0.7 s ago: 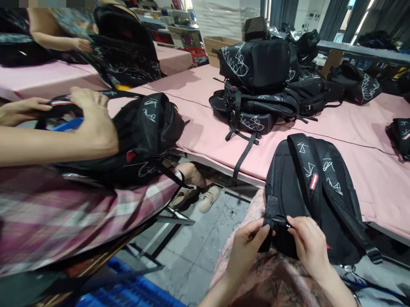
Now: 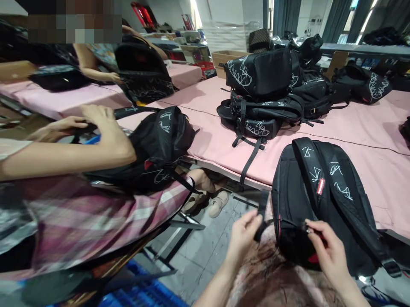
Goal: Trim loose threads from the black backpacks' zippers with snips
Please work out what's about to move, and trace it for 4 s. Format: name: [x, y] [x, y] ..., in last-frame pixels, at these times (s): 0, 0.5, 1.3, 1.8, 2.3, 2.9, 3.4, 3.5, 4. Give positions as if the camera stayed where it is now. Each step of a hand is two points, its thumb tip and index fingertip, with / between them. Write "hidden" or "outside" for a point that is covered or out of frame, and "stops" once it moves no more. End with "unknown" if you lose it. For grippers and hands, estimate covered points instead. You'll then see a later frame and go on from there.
thread snips with red ribbon: [310, 229] [351, 240] [291, 204] [296, 205] [297, 201] [296, 204] [293, 218] [292, 216] [300, 213]
left hand: [261, 217]/[262, 214] [310, 238]/[312, 220] [276, 212]/[282, 216] [280, 218]/[283, 208] [282, 218]/[287, 209] [277, 210]/[282, 208] [277, 211]/[280, 210] stops
right hand: [313, 233]/[308, 225] [354, 245]/[348, 239] [281, 202]/[285, 213] [285, 204]/[289, 214] [287, 199]/[294, 210] [289, 204]/[291, 213] [298, 220]/[294, 217] [297, 219]/[293, 215] [294, 216]/[293, 213]

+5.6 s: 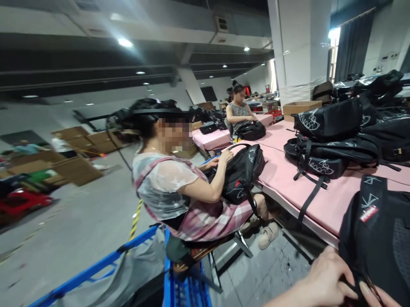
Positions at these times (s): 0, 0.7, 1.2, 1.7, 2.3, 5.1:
black backpack with white scribbles: [381, 247] [404, 260] outside outside outside outside
thread snips with red ribbon: hidden hidden [380, 291] outside outside [383, 283]

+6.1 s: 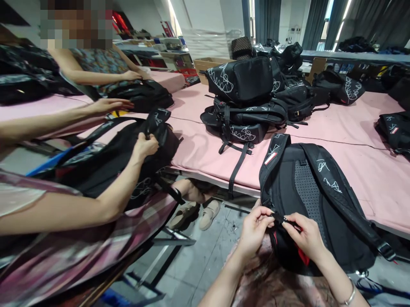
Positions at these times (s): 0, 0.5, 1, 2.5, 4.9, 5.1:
black backpack with white scribbles: [318, 209] [315, 209] [317, 206] [290, 195] [311, 213] [311, 208]
thread snips with red ribbon: [290, 223] [289, 222] [282, 219] hidden [275, 226] [280, 227]
left hand: [273, 217]/[273, 217] [271, 214]/[269, 214] [270, 216]/[272, 213] [262, 223]/[264, 217] [263, 232]/[262, 229] [260, 218]/[266, 221]

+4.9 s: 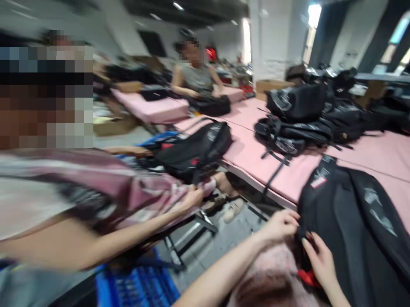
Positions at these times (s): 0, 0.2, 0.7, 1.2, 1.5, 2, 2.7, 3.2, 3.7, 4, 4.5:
black backpack with white scribbles: [356, 239] [356, 233] [351, 215] [335, 200] [329, 197] [325, 189] [328, 188] [330, 189] [326, 192] stops
thread snips with red ribbon: [311, 240] [316, 241] [396, 297] [404, 276] [392, 252] [369, 231] [379, 227] [374, 227] [370, 258] [374, 254] [380, 247]
left hand: [302, 237]/[300, 235] [301, 223]/[306, 228] [302, 178]/[297, 180] [289, 169]/[283, 169] [320, 208]/[317, 199] [344, 216]/[344, 220] [349, 217]/[349, 223] [354, 214]/[350, 219] [351, 201]/[347, 207] [353, 214]/[336, 215] [340, 199]/[336, 201]
right hand: [304, 246]/[304, 240] [308, 237]/[305, 237] [380, 275]/[376, 287] [385, 272]/[383, 269] [367, 252]/[366, 248] [346, 232]/[350, 230] [385, 234]/[379, 233] [384, 233]/[379, 233] [361, 260]/[357, 249] [358, 260]/[350, 256] [375, 250]/[375, 236]

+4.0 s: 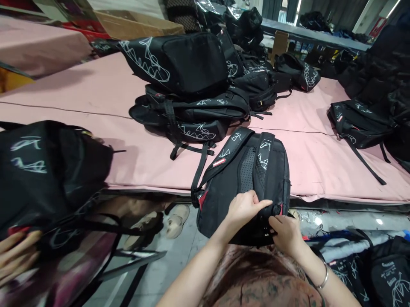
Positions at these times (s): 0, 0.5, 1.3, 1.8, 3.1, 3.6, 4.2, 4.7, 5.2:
thread snips with red ribbon: [286, 221] [288, 216] [278, 201] [278, 200] [274, 216] [276, 214] [281, 212] [283, 207] [291, 217]
left hand: [268, 200]/[257, 207] [256, 191]/[254, 193] [260, 194]/[254, 196] [259, 194]/[254, 195] [262, 213]/[263, 216] [259, 204]/[255, 214] [266, 210]/[263, 211] [271, 212]/[267, 213] [274, 211]/[271, 212]
right hand: [278, 230]/[273, 231] [286, 221]/[285, 209] [282, 204]/[279, 200] [284, 201]/[282, 200] [264, 217]/[268, 220] [265, 217]/[270, 218] [272, 210]/[273, 217] [275, 208]/[277, 216] [289, 219]/[286, 212]

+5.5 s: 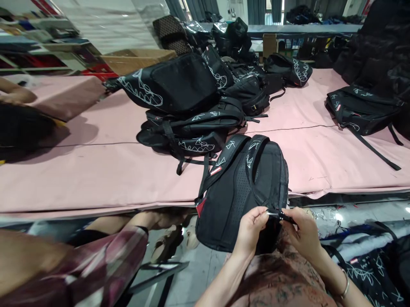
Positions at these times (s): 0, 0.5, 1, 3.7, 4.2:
black backpack with white scribbles: [243, 194] [241, 194] [242, 195] hidden [225, 200]
left hand: [271, 215]/[269, 216] [273, 216]/[272, 212] [278, 214]/[276, 213] unknown

